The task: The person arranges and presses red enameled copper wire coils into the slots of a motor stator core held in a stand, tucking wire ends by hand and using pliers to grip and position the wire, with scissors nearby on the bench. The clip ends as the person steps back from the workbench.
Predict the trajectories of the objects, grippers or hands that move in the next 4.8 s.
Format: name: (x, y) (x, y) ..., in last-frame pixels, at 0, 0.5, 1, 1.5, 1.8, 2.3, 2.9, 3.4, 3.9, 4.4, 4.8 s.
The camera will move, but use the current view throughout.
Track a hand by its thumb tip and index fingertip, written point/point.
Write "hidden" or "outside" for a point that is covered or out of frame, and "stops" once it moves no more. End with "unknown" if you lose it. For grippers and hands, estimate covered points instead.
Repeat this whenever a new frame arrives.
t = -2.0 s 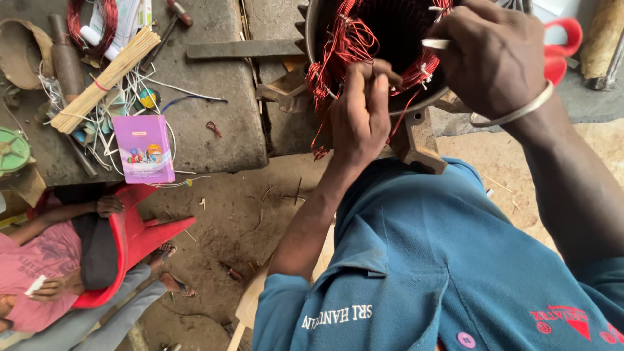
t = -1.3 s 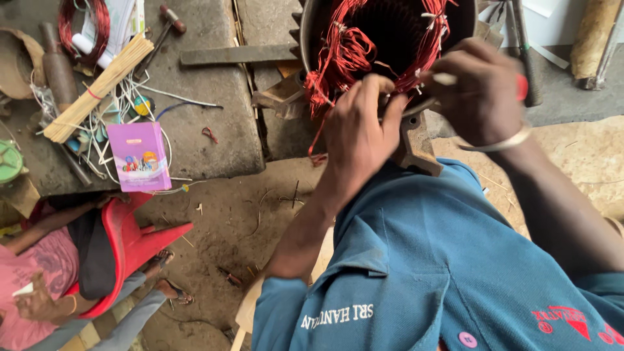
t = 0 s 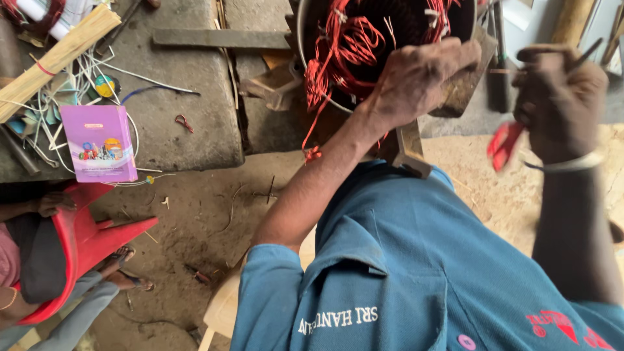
red-handled scissors: (534, 109) (505, 122) (515, 117) (510, 114) (517, 107) (510, 103) (496, 114) (555, 106) (518, 101) (527, 95) (515, 109)
red enameled copper wire lead: (478, 66) (490, 79) (486, 85) (487, 68) (485, 69) (487, 60) (484, 64) (485, 65) (471, 71) (485, 58) (475, 65)
left hand: (463, 59)/(470, 57) (464, 63)/(471, 66) (465, 83)/(462, 82) (470, 69)/(465, 63) (466, 67)/(463, 69) (471, 59)/(465, 57) (471, 67)/(465, 64) (466, 70)/(463, 62) (447, 72)/(458, 62) (461, 67)/(460, 57) (458, 69)/(464, 58)
right hand: (558, 64)/(533, 69) (515, 90)/(503, 91) (519, 79)/(506, 90) (533, 71)/(507, 82) (509, 66)/(507, 77) (507, 63)/(501, 74) (507, 59)/(509, 67) (503, 74)/(518, 53) (483, 76)/(482, 78) (504, 83)/(496, 76) (500, 75)/(491, 85)

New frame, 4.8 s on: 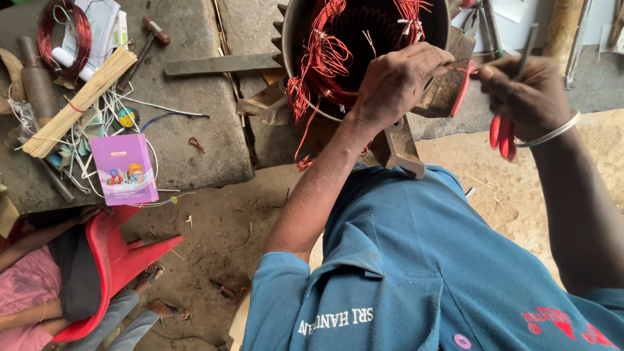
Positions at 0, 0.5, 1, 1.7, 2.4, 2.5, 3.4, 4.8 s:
red-handled scissors: (511, 102) (509, 151) (570, 141) (532, 92) (498, 47) (487, 60) outside (569, 25)
red enameled copper wire lead: (464, 63) (476, 44) (476, 54) (485, 66) (484, 49) (488, 54) (465, 57) (470, 43)
left hand: (447, 69)/(452, 58) (451, 57)/(456, 47) (461, 63)/(455, 57) (465, 69)/(467, 66) (469, 52)/(463, 50) (467, 58)/(465, 49) (453, 61)/(456, 45) (461, 47)/(453, 43)
right hand: (490, 70)/(484, 81) (494, 106)/(498, 70) (542, 81)/(545, 64) (444, 149)/(433, 133) (485, 57)/(480, 55) (476, 62)/(475, 69) (488, 53)/(492, 38) (487, 51)/(503, 34)

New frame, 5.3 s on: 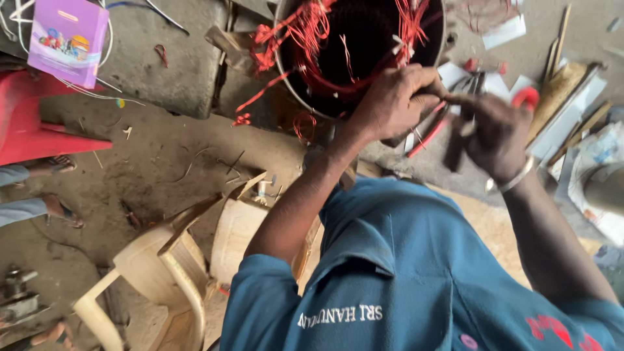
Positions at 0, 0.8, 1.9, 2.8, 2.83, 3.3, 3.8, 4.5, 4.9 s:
red-handled scissors: (507, 109) (548, 93) (502, 154) (583, 64) (587, 60) (557, 115) (469, 145) (480, 159) (459, 127)
red enameled copper wire lead: (444, 96) hidden (462, 96) (459, 81) (462, 79) (460, 95) (455, 95) (459, 91) (464, 96)
right hand: (455, 105)/(464, 106) (470, 123)/(499, 104) (525, 85)/(517, 116) (484, 119)/(511, 89) (476, 116)/(503, 89) (516, 106)/(533, 102) (459, 99)/(462, 119) (516, 114)/(488, 119) (454, 107)/(456, 96)

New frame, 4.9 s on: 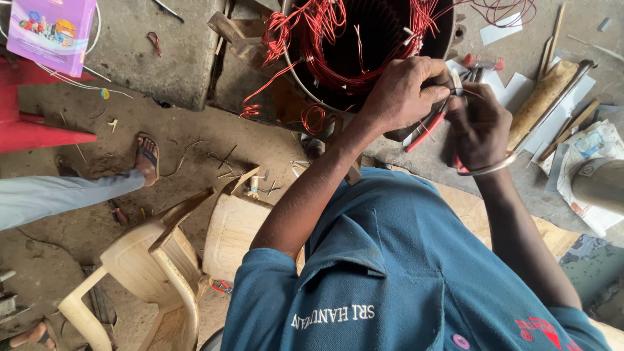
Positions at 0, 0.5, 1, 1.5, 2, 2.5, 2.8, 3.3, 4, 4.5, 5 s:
red-handled scissors: (459, 122) (542, 63) (549, 29) (482, 135) (592, 45) (533, 82) (564, 133) (476, 130) (492, 124) (540, 58) (585, 60)
red enameled copper wire lead: (465, 92) (462, 85) (459, 80) (465, 83) (476, 87) (472, 83) (476, 82) (464, 79) (477, 78) (467, 80) (480, 88)
left hand: (447, 91)/(446, 86) (453, 92)/(452, 85) (448, 89)/(455, 76) (458, 91)/(454, 83) (463, 89)/(461, 79) (458, 86)/(456, 79) (459, 84)/(456, 77) (455, 79)/(452, 73) (465, 84)/(461, 80) (462, 79)/(464, 70) (468, 83)/(468, 74)
right hand: (455, 102)/(457, 91) (467, 123)/(499, 82) (474, 98)/(488, 72) (501, 89)/(490, 107) (487, 115)/(519, 76) (470, 99)/(493, 79) (604, 80)/(582, 102) (443, 126)/(443, 105) (478, 82)/(479, 85) (465, 101)/(500, 77) (500, 98)/(526, 77)

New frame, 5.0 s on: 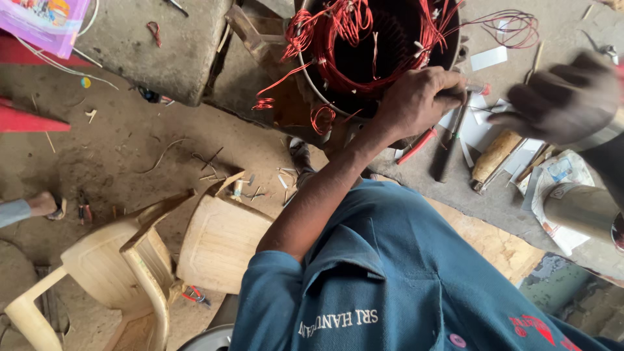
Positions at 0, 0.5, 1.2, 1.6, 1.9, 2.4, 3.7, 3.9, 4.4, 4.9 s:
red-handled scissors: (565, 90) (461, 168) (459, 169) (519, 170) (474, 153) (472, 133) (476, 114) (491, 87) (525, 97) (435, 153)
red enameled copper wire lead: (473, 107) (457, 100) (456, 107) (452, 108) (453, 74) (451, 108) (448, 97) (441, 94) (450, 93) (441, 107)
left hand: (463, 102)/(463, 93) (449, 101)/(444, 99) (442, 103)/(439, 101) (443, 99)/(440, 97) (442, 80)/(439, 77) (439, 102)/(439, 97) (434, 96)/(431, 103) (436, 93)/(431, 102) (440, 96)/(434, 100) (440, 93)/(437, 94)
right hand: (490, 118)/(513, 101) (484, 119)/(471, 103) (470, 126)/(464, 112) (520, 128)/(513, 140) (432, 138)/(444, 137) (452, 118)/(464, 112) (424, 127)/(446, 107) (415, 118)/(445, 93) (430, 128)/(474, 110) (438, 122)/(432, 134)

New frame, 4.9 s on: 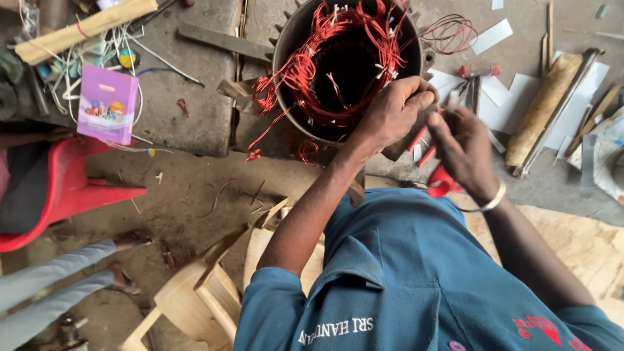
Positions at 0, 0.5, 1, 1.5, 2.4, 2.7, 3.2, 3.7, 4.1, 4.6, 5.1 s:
red-handled scissors: (447, 151) (471, 143) (504, 81) (487, 160) (496, 147) (502, 152) (487, 138) (582, 72) (589, 80) (548, 48) (484, 120)
red enameled copper wire lead: (440, 105) (438, 100) (436, 101) (443, 82) (445, 97) (444, 97) (444, 103) (450, 94) (456, 91) (457, 89) (455, 80)
left hand: (432, 93)/(433, 93) (432, 90)/(430, 95) (430, 95)/(432, 94) (429, 95)/(429, 98) (436, 100)/(434, 100) (436, 101)/(434, 101) (436, 100)/(433, 101) (440, 98)/(441, 99) (445, 94)/(441, 96) (444, 94)/(443, 101) (451, 94)/(449, 92)
right hand: (439, 121)/(440, 133) (465, 118)/(465, 118) (432, 122)/(456, 104) (497, 104)/(487, 129) (441, 141)/(429, 114) (448, 136)/(477, 106) (463, 127)/(476, 136) (466, 133)/(513, 110) (592, 17)/(614, 50) (479, 79)/(510, 74) (464, 61)/(462, 75)

